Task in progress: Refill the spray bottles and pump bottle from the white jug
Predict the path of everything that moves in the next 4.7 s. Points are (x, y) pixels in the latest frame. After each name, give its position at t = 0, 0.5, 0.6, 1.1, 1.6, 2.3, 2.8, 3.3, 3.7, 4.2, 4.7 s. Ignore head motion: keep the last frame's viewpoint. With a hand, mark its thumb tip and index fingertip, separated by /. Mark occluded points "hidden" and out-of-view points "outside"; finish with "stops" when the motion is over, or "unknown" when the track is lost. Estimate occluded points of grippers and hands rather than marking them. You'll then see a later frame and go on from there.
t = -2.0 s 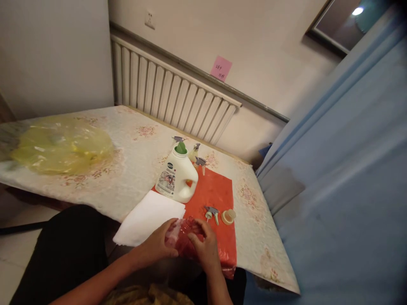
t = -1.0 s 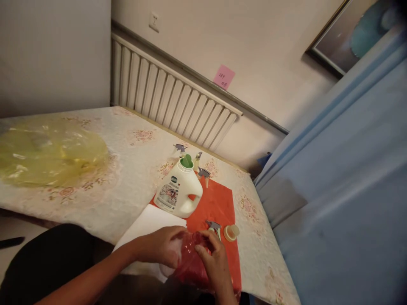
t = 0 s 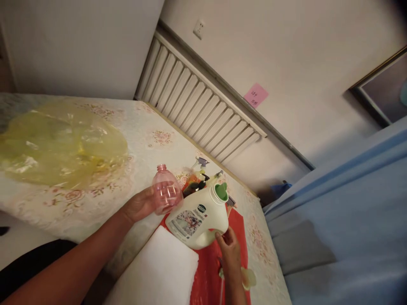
pink translucent bottle: (166, 191) (162, 181) (161, 180) (157, 178) (172, 195) (185, 220) stops
white jug with green spout: (200, 218) (198, 217) (198, 215) (193, 207) (212, 220) (232, 284) (229, 286) (228, 279) (229, 277) (233, 280) (236, 282)
left hand: (157, 186)/(172, 184) (161, 181)/(161, 177) (161, 181)/(159, 176) (157, 179)/(153, 173) (173, 199)/(172, 184) (182, 236)/(189, 210) stops
right hand: (215, 232)/(218, 224) (212, 226)/(212, 228) (212, 225)/(213, 228) (208, 213)/(211, 214) (230, 221)/(238, 229) (260, 277)/(256, 265) (260, 279)/(251, 259) (253, 266)/(246, 251) (250, 262)/(242, 247) (248, 256)/(240, 242) (248, 256)/(241, 241)

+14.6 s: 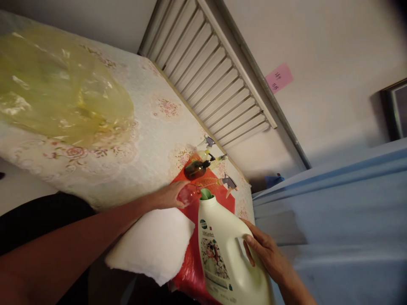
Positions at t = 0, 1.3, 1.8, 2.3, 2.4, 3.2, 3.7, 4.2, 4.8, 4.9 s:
pink translucent bottle: (188, 194) (186, 180) (181, 171) (178, 172) (176, 175) (209, 248) stops
grey trigger spray head with tube: hidden hidden hidden hidden (221, 236) (224, 241) (287, 262) (296, 262) (247, 254) (247, 254)
white jug with green spout: (229, 250) (230, 215) (218, 204) (208, 195) stops
left hand: (185, 205)/(193, 184) (186, 190)/(189, 171) (182, 180)/(180, 160) (180, 182)/(178, 161) (179, 185)/(177, 163) (205, 266)/(211, 232) (205, 264)/(213, 233) (205, 265)/(212, 233) stops
right hand: (244, 233)/(234, 220) (265, 221)/(245, 235) unknown

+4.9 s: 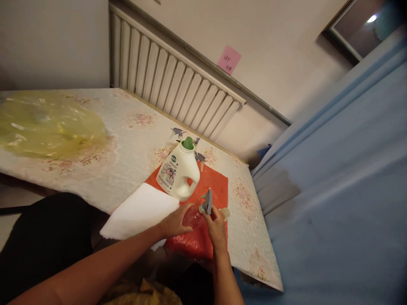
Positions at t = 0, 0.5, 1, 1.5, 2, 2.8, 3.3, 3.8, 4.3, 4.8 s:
left hand: (190, 230)/(194, 204) (190, 230)/(195, 205) (190, 230)/(195, 205) (191, 230)/(195, 205) (190, 231)/(195, 205) (190, 230)/(195, 205) (190, 231)/(195, 206) (190, 231)/(195, 206) (190, 232)/(193, 202) (166, 207)/(167, 208)
right hand: (204, 211)/(202, 205) (204, 213)/(202, 206) (201, 211)/(206, 208) (199, 211)/(203, 209) (201, 212)/(204, 209) (201, 213)/(203, 207) (201, 212)/(203, 209) (200, 212)/(203, 209) (196, 221)/(206, 210) (189, 223)/(202, 209)

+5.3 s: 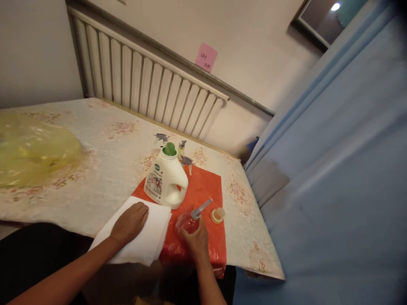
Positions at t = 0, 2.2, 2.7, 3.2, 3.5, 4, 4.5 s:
amber ribbed spray bottle: (184, 167) (184, 167) (184, 167) (190, 171) (194, 174) (200, 178) (198, 210)
left hand: (148, 211)/(147, 215) (145, 219)/(145, 213) (146, 214)/(147, 212) stops

